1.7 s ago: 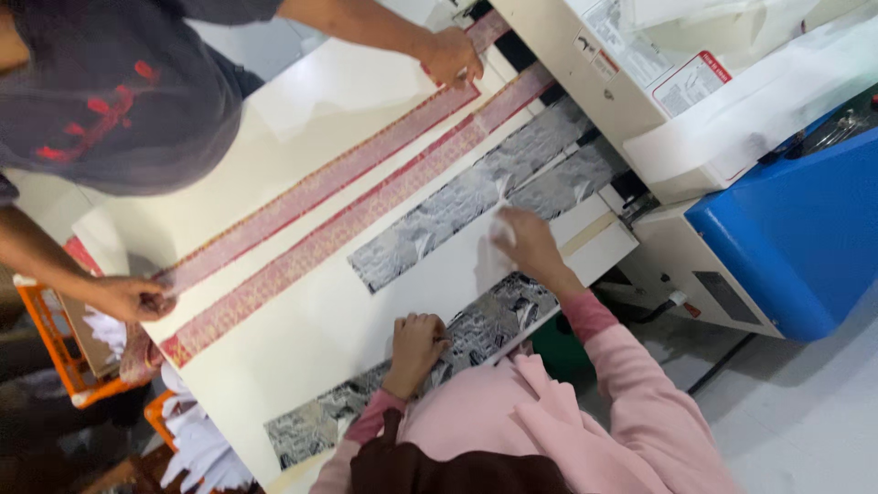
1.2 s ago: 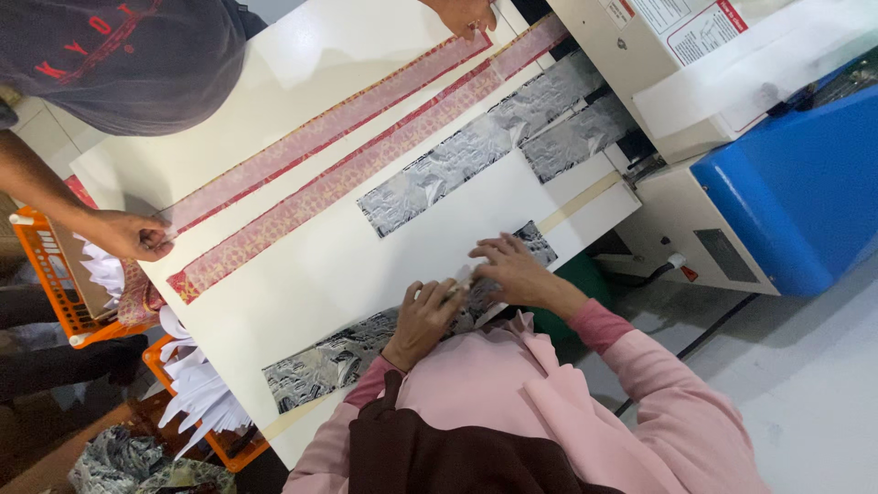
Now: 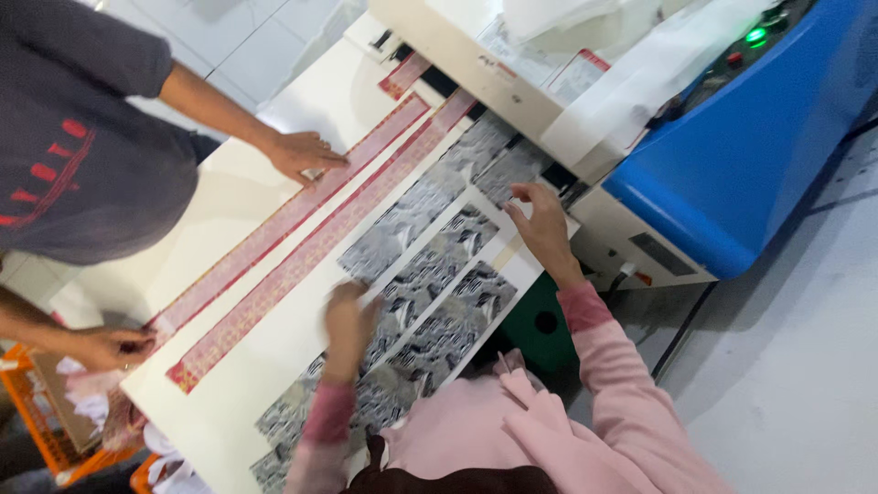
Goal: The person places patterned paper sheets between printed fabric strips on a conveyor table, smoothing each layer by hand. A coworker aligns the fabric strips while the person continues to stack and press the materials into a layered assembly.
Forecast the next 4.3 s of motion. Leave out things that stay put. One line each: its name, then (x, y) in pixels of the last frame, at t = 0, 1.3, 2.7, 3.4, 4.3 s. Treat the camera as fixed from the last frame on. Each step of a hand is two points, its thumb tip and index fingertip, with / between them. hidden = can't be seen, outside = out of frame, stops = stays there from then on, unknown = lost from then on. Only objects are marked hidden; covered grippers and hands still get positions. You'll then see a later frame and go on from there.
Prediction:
grey patterned fabric strip: (391, 313) (371, 360) (368, 320) (340, 322) (406, 257)
white translucent paper strip: (652, 75) (554, 162) (378, 317) (368, 308) (413, 260)
left hand: (380, 302)/(367, 291) (464, 248)/(459, 230) (290, 418)/(266, 419) (286, 403)/(261, 407) (366, 366)/(351, 351)
right hand: (505, 206)/(515, 188) (659, 60)/(641, 53) (479, 219)/(488, 194) (476, 209)/(484, 184) (472, 217)/(507, 184)

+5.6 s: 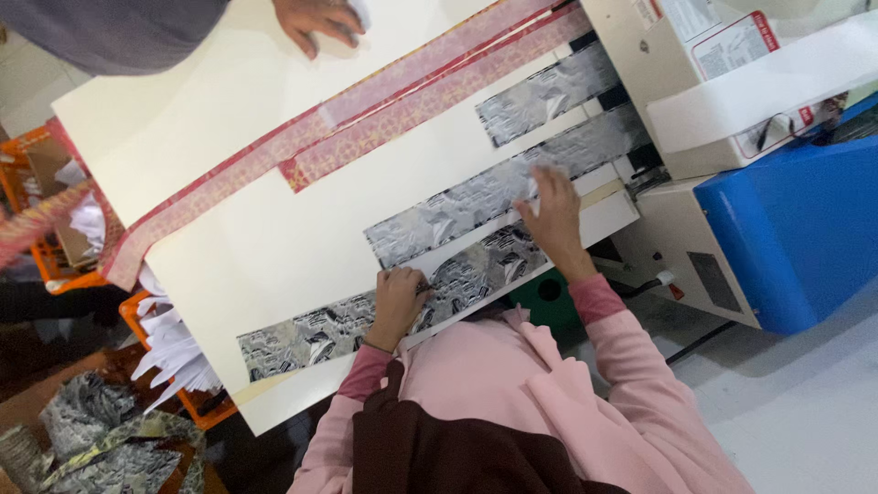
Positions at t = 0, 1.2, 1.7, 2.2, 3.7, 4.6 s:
grey patterned fabric strip: (364, 316) (335, 324) (372, 254) (321, 232) (259, 264) (259, 264)
white translucent paper strip: hidden hidden hidden (724, 113) (705, 99) (639, 86)
left hand: (435, 296)/(424, 286) (419, 292)/(411, 294) (300, 318)/(298, 316) (223, 277)/(212, 273) (571, 125)/(570, 113) (521, 81)/(522, 80)
right hand: (515, 204)/(534, 169) (473, 293)/(471, 275) (485, 169)/(488, 168) (449, 140)/(462, 131) (497, 227)/(512, 212) (753, 42)/(771, 51)

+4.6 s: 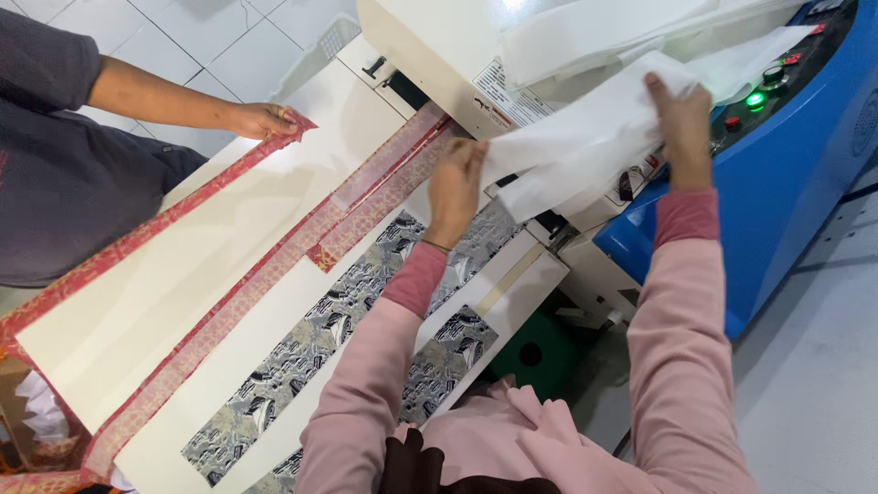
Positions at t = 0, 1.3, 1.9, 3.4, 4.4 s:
grey patterned fabric strip: (302, 350) (302, 350) (314, 313) (329, 297) (408, 243)
white translucent paper strip: (576, 126) (357, 293) (350, 311) (356, 298) (413, 247)
left hand: (481, 145)/(481, 145) (269, 406)/(259, 400) (260, 420)/(239, 425) (280, 418)/(266, 420) (376, 343)/(353, 329)
right hand: (651, 70)/(667, 73) (452, 194)/(452, 189) (445, 205)/(453, 180) (450, 210)/(451, 188) (459, 188)/(496, 152)

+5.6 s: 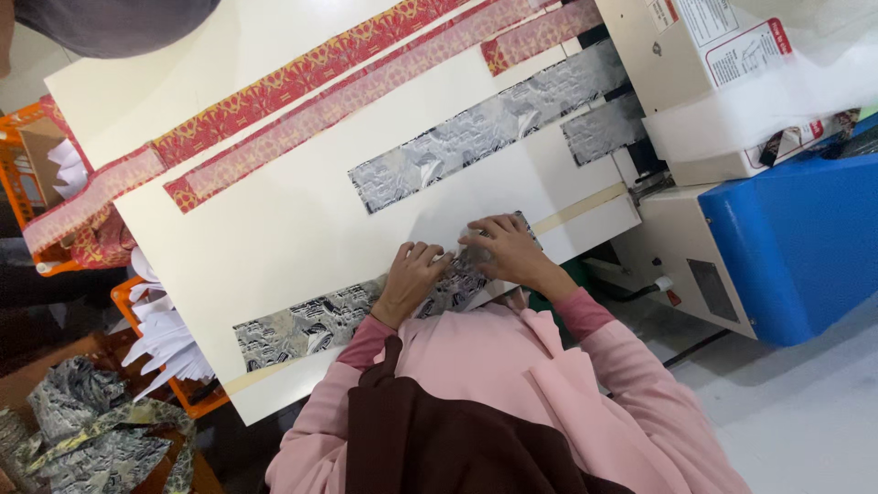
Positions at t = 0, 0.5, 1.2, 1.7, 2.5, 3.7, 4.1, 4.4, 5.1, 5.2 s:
grey patterned fabric strip: (370, 299) (371, 302) (368, 307) (359, 311) (385, 250) (419, 213) stops
white translucent paper strip: hidden hidden hidden hidden hidden (695, 90) (685, 79) (645, 59) (597, 116) (625, 105)
left hand: (445, 270)/(447, 259) (461, 278)/(457, 269) (454, 285)/(443, 278) (446, 285)/(437, 277) (299, 289)/(289, 287) (542, 127)/(534, 121) (560, 70)/(558, 66) (540, 39)/(543, 40) (480, 171)/(479, 164) (476, 175)/(475, 166)
right hand: (480, 269)/(466, 244) (497, 276)/(486, 249) (516, 268)/(521, 249) (481, 298)/(486, 279) (506, 184)/(509, 173) (444, 260)/(451, 247) (531, 156)/(561, 134) (603, 102)/(634, 94) (741, 22)/(733, 9) outside

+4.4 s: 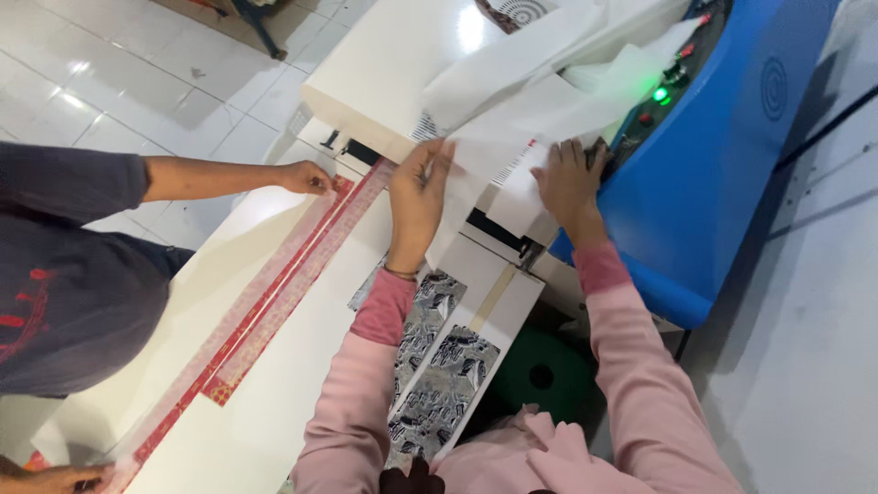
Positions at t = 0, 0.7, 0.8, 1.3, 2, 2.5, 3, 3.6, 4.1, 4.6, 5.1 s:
grey patterned fabric strip: (423, 322) (423, 322) (423, 322) (423, 322) (413, 376) (420, 354) (419, 321) (408, 363) (433, 330) (452, 299) (450, 294)
white translucent paper strip: (528, 123) (523, 181) (537, 163) (480, 192) (388, 372) (378, 354) (373, 332) (377, 361) (420, 323) (443, 293) (445, 290)
left hand: (450, 150)/(454, 151) (466, 266)/(462, 262) (464, 270)/(460, 264) (377, 359)/(372, 356) outside outside (350, 460)/(322, 468) outside (390, 468)/(374, 455) (427, 431)/(406, 416) (447, 424)/(424, 408)
right hand: (529, 171)/(548, 155) (581, 76)/(571, 73) (628, 19)/(616, 14) (622, 46)/(627, 38) (499, 252)/(501, 230) (510, 231)/(513, 206) (511, 206)/(513, 184) (500, 265)/(498, 248) (488, 269)/(512, 230) (505, 228)/(541, 195) (506, 234)/(541, 198)

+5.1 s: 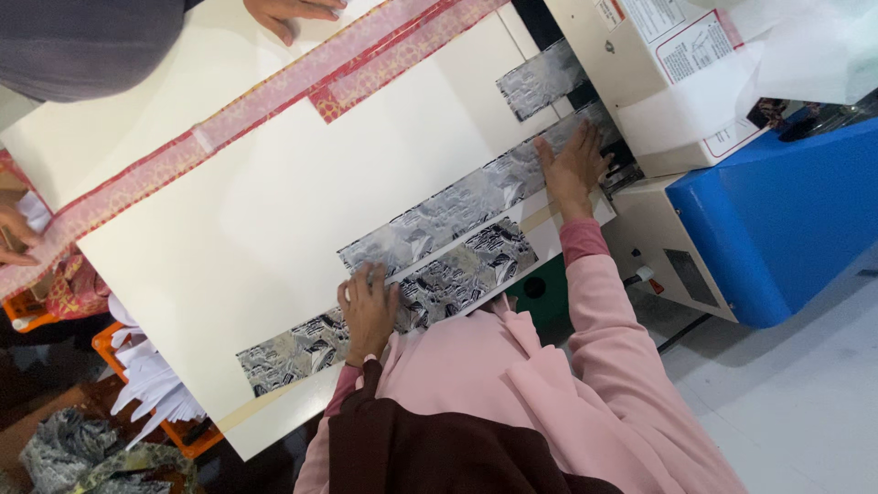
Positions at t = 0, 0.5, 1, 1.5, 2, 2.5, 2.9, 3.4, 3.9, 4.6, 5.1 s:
grey patterned fabric strip: (466, 200) (422, 228) stops
grey patterned fabric strip: (405, 302) (405, 302) (366, 318) (403, 251) (349, 211) (300, 220) stops
white translucent paper strip: (466, 200) (422, 228) stops
white translucent paper strip: hidden hidden hidden hidden hidden (662, 94) (662, 94) (620, 69) (518, 160) (379, 170) (369, 181)
left hand: (399, 288)/(384, 266) (424, 297)/(416, 286) (428, 308)/(424, 299) (305, 334)/(305, 335) (235, 276)/(232, 275) (356, 191)/(347, 174) (507, 193)/(510, 177) (493, 168)/(484, 100) (463, 148)/(461, 133) (240, 191)/(233, 176) (217, 282)/(217, 252)
right hand: (534, 141)/(588, 119) (485, 251)/(482, 232) (474, 296)/(469, 283) (516, 159)/(515, 155) (485, 120)/(494, 113) (437, 175)/(444, 165) (618, 114)/(676, 98) (611, 85)/(600, 69) (496, 148)/(490, 142) (522, 151)/(518, 142) (511, 128)/(515, 129)

